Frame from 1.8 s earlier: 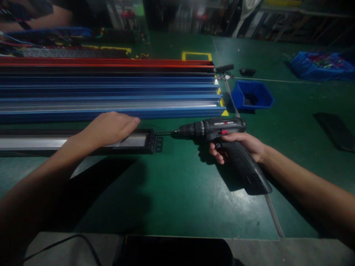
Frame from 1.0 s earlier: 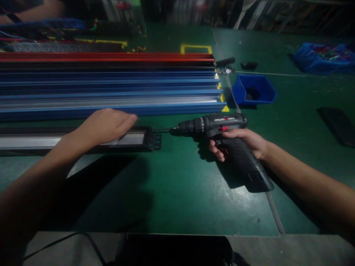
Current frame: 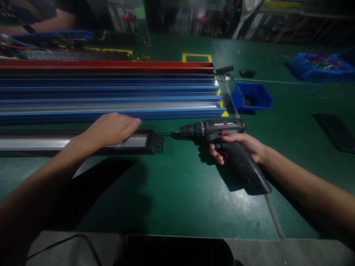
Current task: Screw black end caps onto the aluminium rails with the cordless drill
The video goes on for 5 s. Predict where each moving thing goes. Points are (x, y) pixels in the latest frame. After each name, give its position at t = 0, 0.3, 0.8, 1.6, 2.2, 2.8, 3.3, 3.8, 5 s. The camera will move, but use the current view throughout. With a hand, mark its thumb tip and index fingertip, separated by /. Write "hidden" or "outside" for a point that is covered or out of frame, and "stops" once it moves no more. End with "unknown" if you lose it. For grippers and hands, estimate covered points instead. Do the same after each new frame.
black aluminium rail with end cap: (61, 144) (60, 144) (60, 144) (58, 143) (61, 143) (61, 144) (60, 143) (60, 144) (51, 145)
left hand: (139, 123)/(135, 129) (140, 123)/(135, 129) (140, 124)/(136, 131) (141, 123)/(137, 129) (142, 124)/(137, 130) (142, 124)/(137, 130) (142, 123)/(137, 130) (143, 123)/(137, 130) (143, 127)/(144, 128)

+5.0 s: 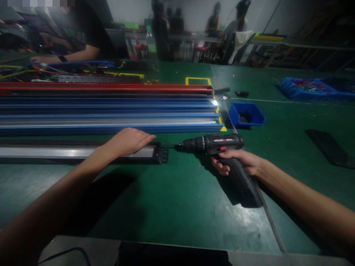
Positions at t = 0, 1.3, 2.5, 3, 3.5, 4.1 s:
black cordless drill: (226, 157) (227, 157) (226, 157) (227, 157) (226, 157) (237, 157)
black aluminium rail with end cap: (75, 154) (78, 152) (73, 152) (71, 153) (66, 153) (49, 153)
left hand: (151, 140)/(151, 140) (153, 139)/(150, 142) (154, 139)/(149, 142) (155, 139)/(149, 143) (154, 139)/(148, 144) (153, 145)/(144, 147)
right hand: (220, 156)/(216, 162) (220, 156)/(216, 163) (220, 156)/(214, 163) (219, 157)/(215, 162) (220, 155)/(213, 161) (231, 157)/(219, 160)

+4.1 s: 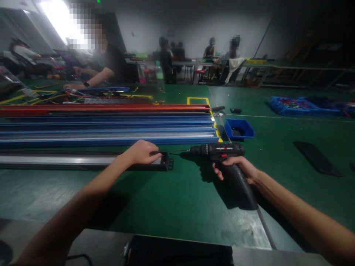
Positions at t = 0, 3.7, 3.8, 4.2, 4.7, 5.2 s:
black cordless drill: (229, 164) (284, 202) stops
black aluminium rail with end cap: (86, 160) (97, 163) (99, 162) (96, 163) (104, 165) (103, 166)
left hand: (161, 155)/(153, 157) (156, 169)/(152, 157) (159, 169)/(155, 157) (169, 170)/(163, 155) (109, 170)/(111, 152) (106, 170)/(103, 157)

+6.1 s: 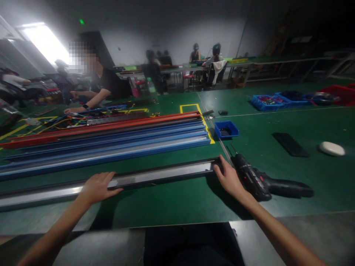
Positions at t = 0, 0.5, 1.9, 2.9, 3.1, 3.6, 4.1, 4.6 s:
black aluminium rail with end cap: (110, 184) (109, 185) (120, 180) (116, 184) stops
blue aluminium rail: (108, 155) (108, 155) (108, 155) (109, 156) (110, 156) (109, 158) (110, 161) (110, 162)
left hand: (120, 187)/(115, 175) (121, 188)/(118, 173) (99, 166)/(99, 157) (95, 166)/(92, 159) (95, 166)/(91, 158) (95, 167)/(90, 160) (93, 167)/(88, 163) (92, 169)/(87, 165)
right hand: (215, 165)/(218, 155) (215, 165)/(218, 155) (216, 165)/(217, 154) (199, 151)/(201, 139) (199, 154)/(200, 139) (201, 156)/(201, 140) (202, 155)/(201, 143) (203, 157)/(202, 145)

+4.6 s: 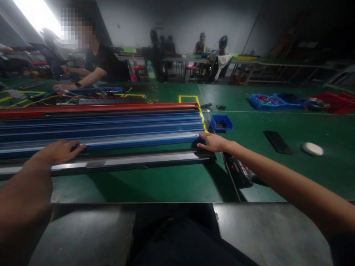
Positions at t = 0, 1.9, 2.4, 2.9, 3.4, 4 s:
blue aluminium rail: (103, 142) (104, 151) (110, 149) stops
blue aluminium rail: (103, 132) (103, 132) (103, 132) (103, 132) (102, 128) (112, 128)
left hand: (84, 147)/(79, 144) (83, 145)/(76, 154) unknown
right hand: (197, 145)/(197, 134) (203, 149)/(200, 144) (204, 149)/(200, 146) (206, 134)/(202, 131) (195, 129)/(193, 123) (196, 132)/(194, 124)

